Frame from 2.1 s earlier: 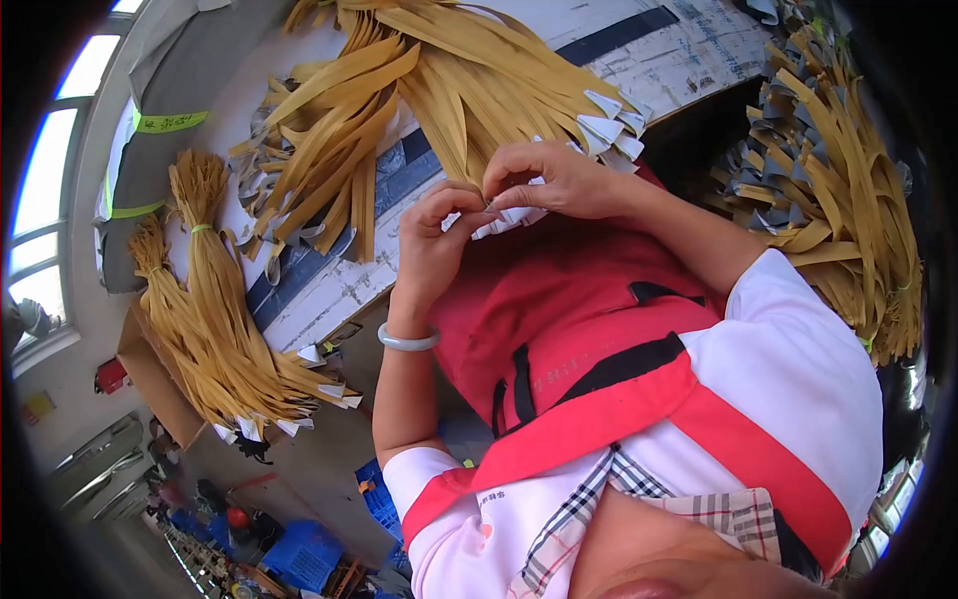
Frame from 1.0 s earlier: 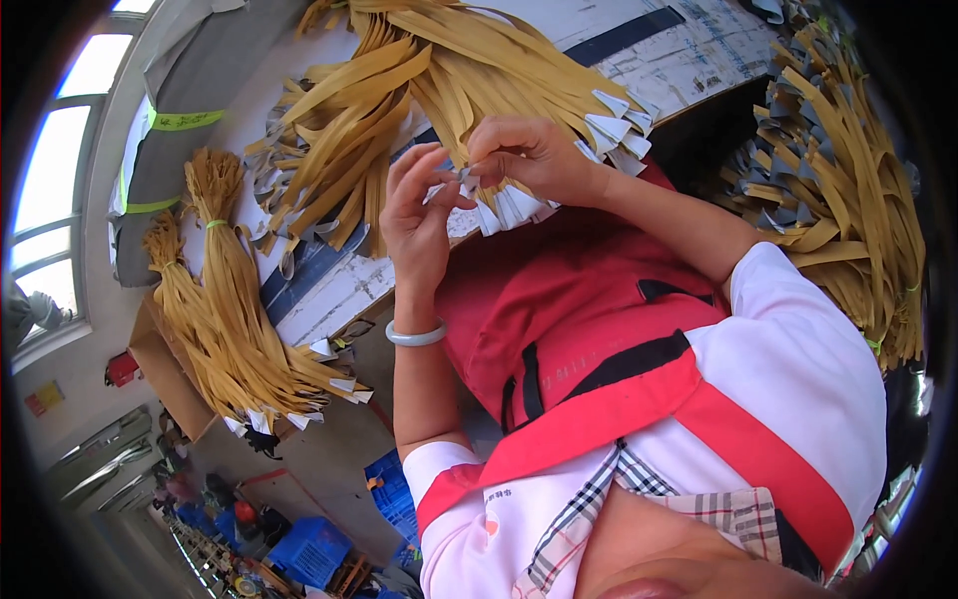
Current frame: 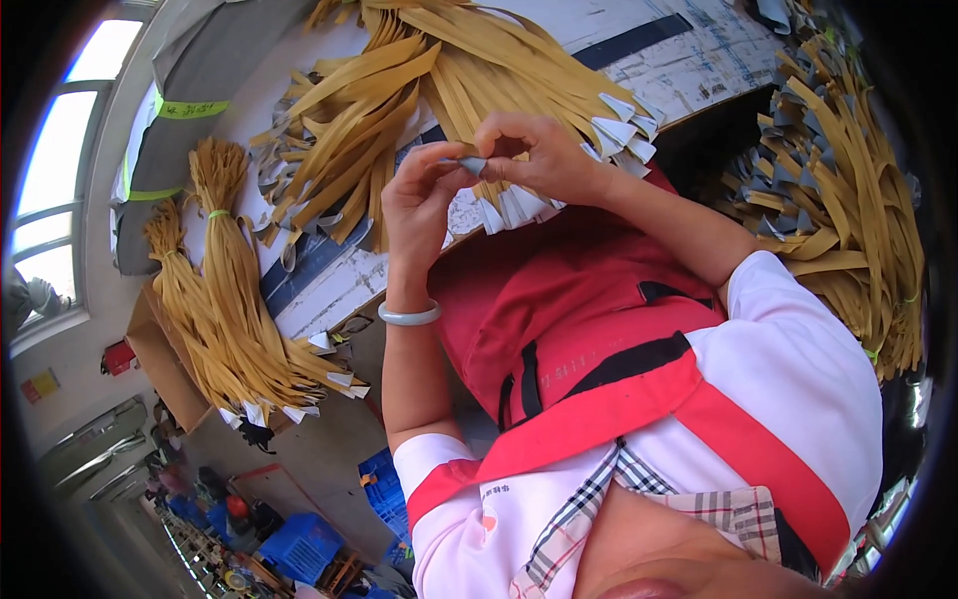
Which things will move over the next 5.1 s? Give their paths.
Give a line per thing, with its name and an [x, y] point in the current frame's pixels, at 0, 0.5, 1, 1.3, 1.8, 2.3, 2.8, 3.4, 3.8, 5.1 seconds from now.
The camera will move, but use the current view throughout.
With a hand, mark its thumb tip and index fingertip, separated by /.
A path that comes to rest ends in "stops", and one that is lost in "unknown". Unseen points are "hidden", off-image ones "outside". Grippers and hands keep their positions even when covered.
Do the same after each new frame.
yellow strap with grey tip: [445, 109] [421, 122] hidden hidden hidden hidden hidden hidden hidden hidden
yellow strap with grey tip: hidden hidden [461, 129] [462, 121] [450, 118] [445, 110] [407, 128] hidden hidden hidden
yellow strap with grey tip: hidden hidden hidden hidden hidden hidden hidden [463, 126] [454, 113] [444, 113]
left hand: [462, 174]/[459, 152] [382, 198]/[375, 195] [527, 213]/[529, 204] [493, 205]/[486, 203] [488, 206]/[478, 194] [467, 167]/[455, 150] [372, 193]/[366, 195] [490, 209]/[478, 197] [495, 211]/[480, 194] [453, 188]/[451, 182]
right hand: [484, 170]/[487, 159] [488, 154]/[491, 147] [504, 146]/[507, 142] [508, 209]/[506, 199] [492, 196]/[489, 188] [485, 154]/[485, 154] [488, 141]/[496, 149] [503, 183]/[507, 184] [491, 187]/[491, 180] [471, 181]/[482, 173]

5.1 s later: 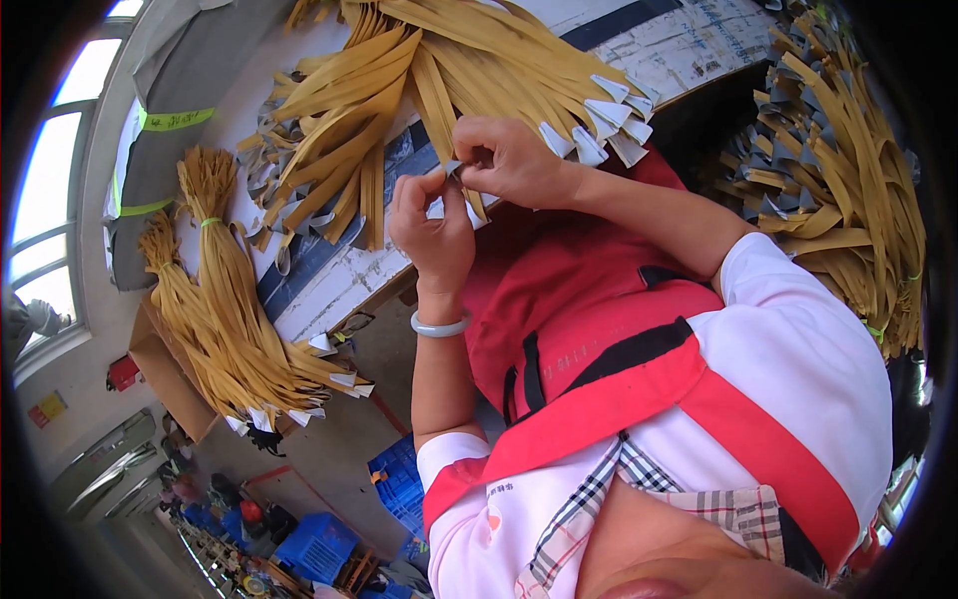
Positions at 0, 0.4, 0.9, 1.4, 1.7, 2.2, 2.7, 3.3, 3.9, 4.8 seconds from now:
yellow strap with grey tip: [431, 105] [438, 111] [413, 115] hidden hidden hidden hidden hidden hidden hidden
yellow strap with grey tip: hidden hidden [442, 140] [442, 140] [433, 134] [410, 109] [409, 108] [423, 119] hidden hidden
yellow strap with grey tip: hidden hidden hidden hidden hidden hidden hidden hidden [469, 116] [430, 105]
left hand: [445, 181]/[443, 175] [464, 196]/[458, 181] [431, 200]/[419, 201] [306, 228]/[301, 233] [468, 230]/[474, 207] [465, 213]/[456, 205] [455, 185]/[447, 183] [444, 189]/[447, 185] [526, 211]/[528, 187] [480, 196]/[467, 188]
right hand: [463, 173]/[474, 164] [475, 181]/[477, 172] [468, 125]/[476, 137] [456, 127]/[461, 135] [459, 173]/[468, 175] [473, 200]/[467, 187] [457, 192]/[468, 174] [456, 167]/[467, 173] [535, 165]/[542, 154] [487, 188]/[486, 178]

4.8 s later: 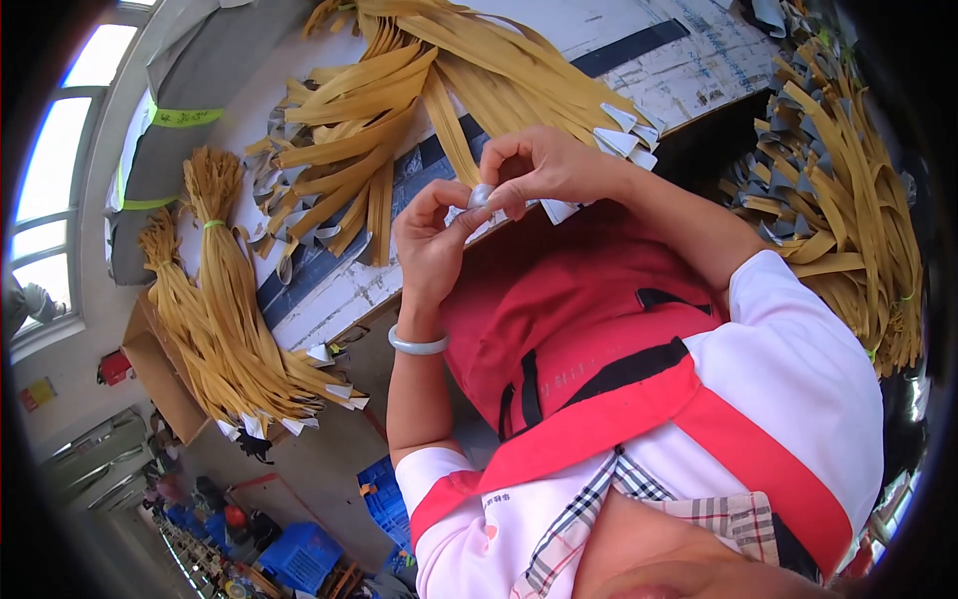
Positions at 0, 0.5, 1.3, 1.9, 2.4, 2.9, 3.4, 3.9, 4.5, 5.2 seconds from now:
yellow strap with grey tip: [446, 123] [449, 127] [442, 149] hidden hidden hidden hidden hidden hidden hidden
yellow strap with grey tip: hidden hidden hidden [492, 124] [482, 113] [471, 117] [466, 109] [458, 133] hidden hidden
yellow strap with grey tip: hidden hidden hidden hidden hidden hidden hidden hidden [498, 132] [463, 120]
left hand: [489, 215]/[477, 207] [479, 205]/[471, 193] [470, 229]/[460, 233] [543, 226]/[552, 202] [509, 218]/[498, 207] [490, 201]/[481, 199] [483, 200]/[477, 196] [468, 216]/[464, 215] [563, 210]/[560, 215] [514, 225]/[514, 217]
right hand: [497, 209]/[496, 198] [494, 185]/[496, 186] [476, 197]/[489, 198] [529, 162]/[534, 167] [523, 205]/[518, 195] [506, 213]/[516, 197] [498, 165]/[495, 159] [498, 181]/[506, 187] [548, 184]/[552, 176] [527, 214]/[527, 202]

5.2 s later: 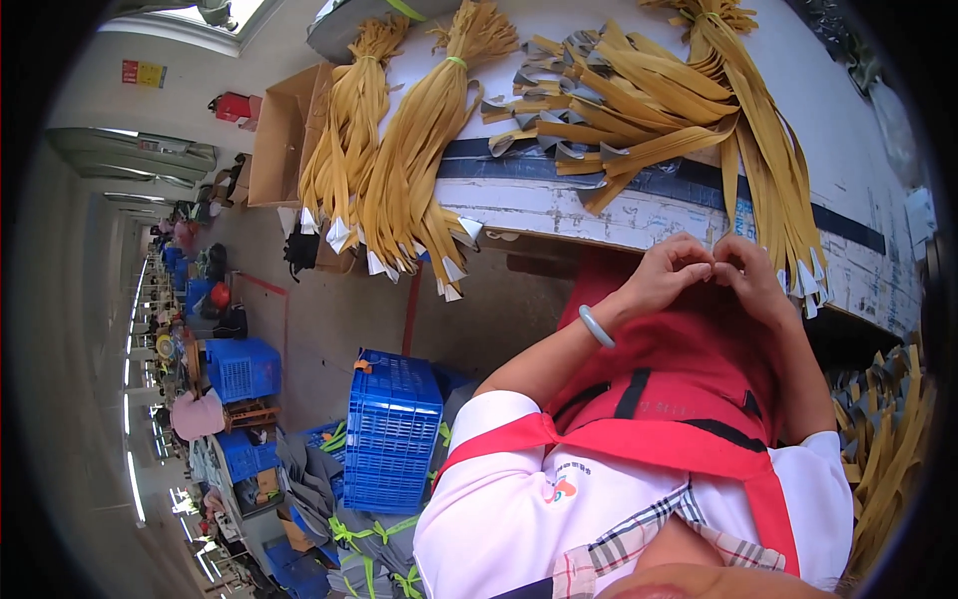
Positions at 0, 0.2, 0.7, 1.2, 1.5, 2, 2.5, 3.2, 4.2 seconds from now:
yellow strap with grey tip: [729, 172] [729, 161] [724, 161] [729, 168] [725, 177] [712, 151] hidden hidden hidden
yellow strap with grey tip: hidden hidden hidden hidden hidden [761, 194] [758, 180] [741, 162] hidden
left hand: [707, 271]/[710, 265] [710, 247]/[710, 235] [715, 241]/[713, 225] [698, 239]/[701, 221] [692, 236]/[688, 238] [676, 236]/[687, 224] [735, 259]/[739, 250] [728, 220]/[726, 210] [708, 285]/[708, 280]
right hand: [715, 272]/[722, 264] [726, 232]/[729, 237] [723, 230]/[728, 229] [713, 226]/[715, 222] [726, 223]/[721, 232] [781, 265]/[786, 266] [755, 257]/[754, 251] [743, 217]/[747, 212] [751, 287]/[757, 281]

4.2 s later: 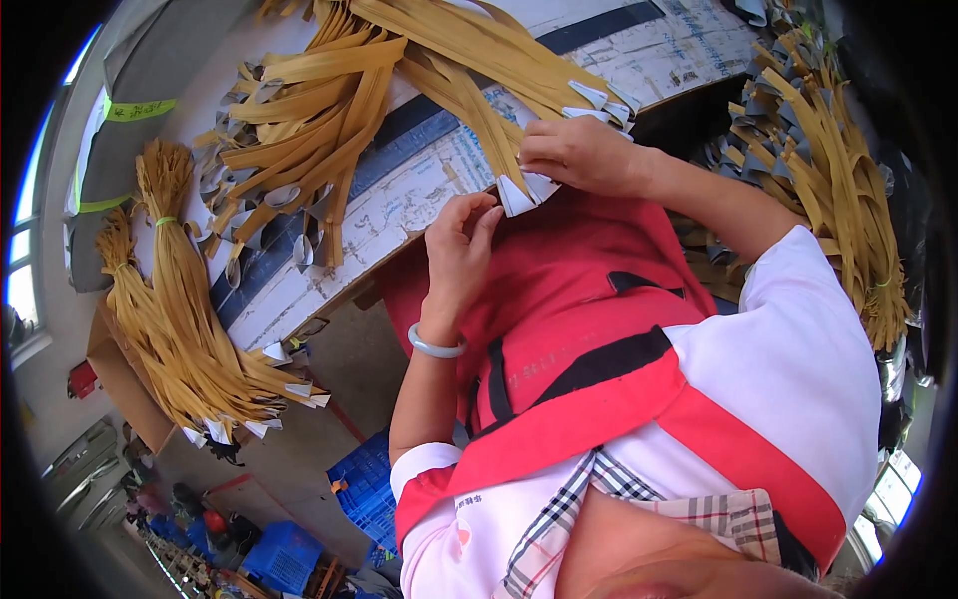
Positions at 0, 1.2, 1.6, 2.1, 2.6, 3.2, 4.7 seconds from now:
yellow strap with grey tip: [473, 108] [452, 102] [439, 87] [448, 74] [430, 70] [447, 85] hidden
left hand: [491, 212]/[488, 207] [483, 206]/[490, 197] [472, 193]/[463, 160] [429, 179]/[424, 166] [423, 165]/[415, 164] [440, 176]/[435, 171] [510, 179]/[500, 169]
right hand: [533, 177]/[534, 166] [505, 215]/[501, 204] [479, 159]/[480, 161] [432, 168]/[434, 172] [444, 174]/[458, 164] [462, 150]/[465, 155] [527, 155]/[530, 145]

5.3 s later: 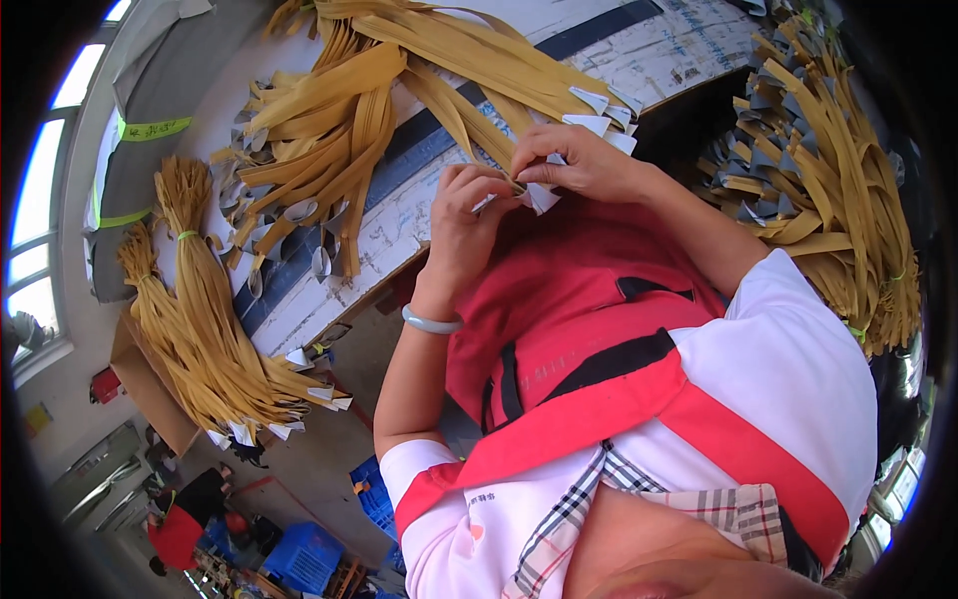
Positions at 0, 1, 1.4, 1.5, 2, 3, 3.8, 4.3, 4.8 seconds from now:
yellow strap with grey tip: [446, 108] [431, 115] [400, 130] [362, 137] hidden hidden hidden hidden hidden
yellow strap with grey tip: [479, 127] [479, 127] [479, 127] [479, 127] [473, 124] [420, 117] [427, 125] stops
left hand: [508, 206]/[510, 194] [433, 193]/[429, 174] [413, 206]/[408, 208] [314, 228]/[306, 228] [519, 212]/[523, 194] [452, 195]/[443, 200] [436, 199]/[443, 198] stops
right hand: [525, 182]/[522, 176] [464, 176]/[459, 172] [440, 175]/[451, 181] [452, 140]/[466, 150] [547, 201]/[554, 191] [468, 200]/[476, 186] [462, 203]/[460, 192] [462, 208]/[464, 200] [462, 209]/[466, 198]

